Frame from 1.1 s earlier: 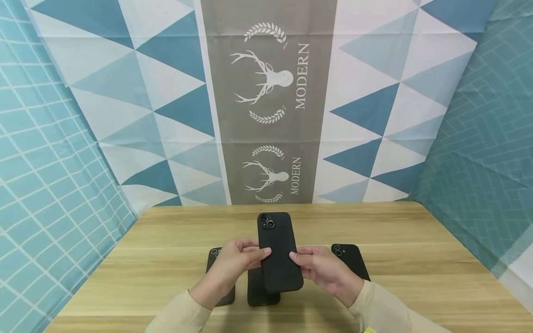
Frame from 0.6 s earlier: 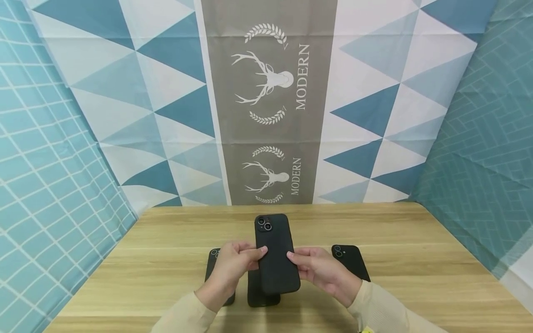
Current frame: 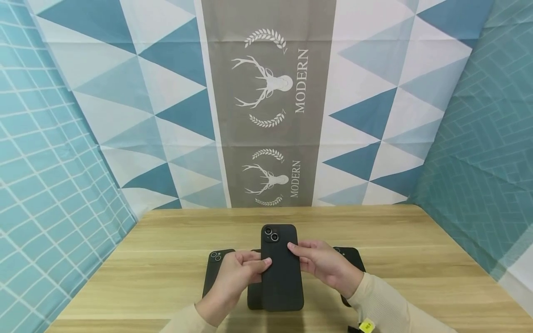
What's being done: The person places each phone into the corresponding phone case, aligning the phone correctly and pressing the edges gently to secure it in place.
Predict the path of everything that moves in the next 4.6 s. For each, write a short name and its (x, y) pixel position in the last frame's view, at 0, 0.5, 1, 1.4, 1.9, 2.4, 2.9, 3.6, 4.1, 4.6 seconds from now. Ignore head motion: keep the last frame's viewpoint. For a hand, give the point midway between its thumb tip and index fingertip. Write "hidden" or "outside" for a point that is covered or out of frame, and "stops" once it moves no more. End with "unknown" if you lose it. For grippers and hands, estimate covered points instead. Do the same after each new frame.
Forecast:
phone in black case: (281, 266) (284, 276) (283, 276) (280, 279) (283, 284) (284, 288) (281, 291) (283, 294) (279, 289) (274, 281)
left hand: (266, 262) (270, 271) (266, 256) (263, 257) (267, 262) (268, 262) (264, 262) (265, 259) (260, 250) (254, 243)
right hand: (281, 247) (281, 256) (280, 256) (278, 258) (279, 249) (279, 254) (278, 253) (278, 255) (276, 254) (274, 269)

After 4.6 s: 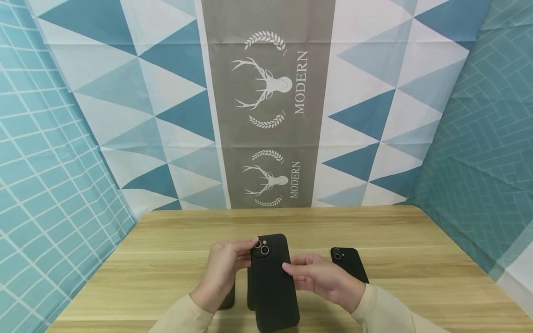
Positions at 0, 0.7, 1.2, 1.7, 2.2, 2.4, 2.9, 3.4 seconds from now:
phone in black case: (274, 281) (276, 275) (278, 269) (276, 260) (286, 253) (297, 261) (309, 274) hidden
left hand: (254, 243) (259, 249) (266, 264) (264, 254) (260, 253) (242, 246) (226, 251) unknown
right hand: (274, 270) (276, 271) (277, 266) (278, 275) (288, 273) (298, 277) (309, 289) unknown

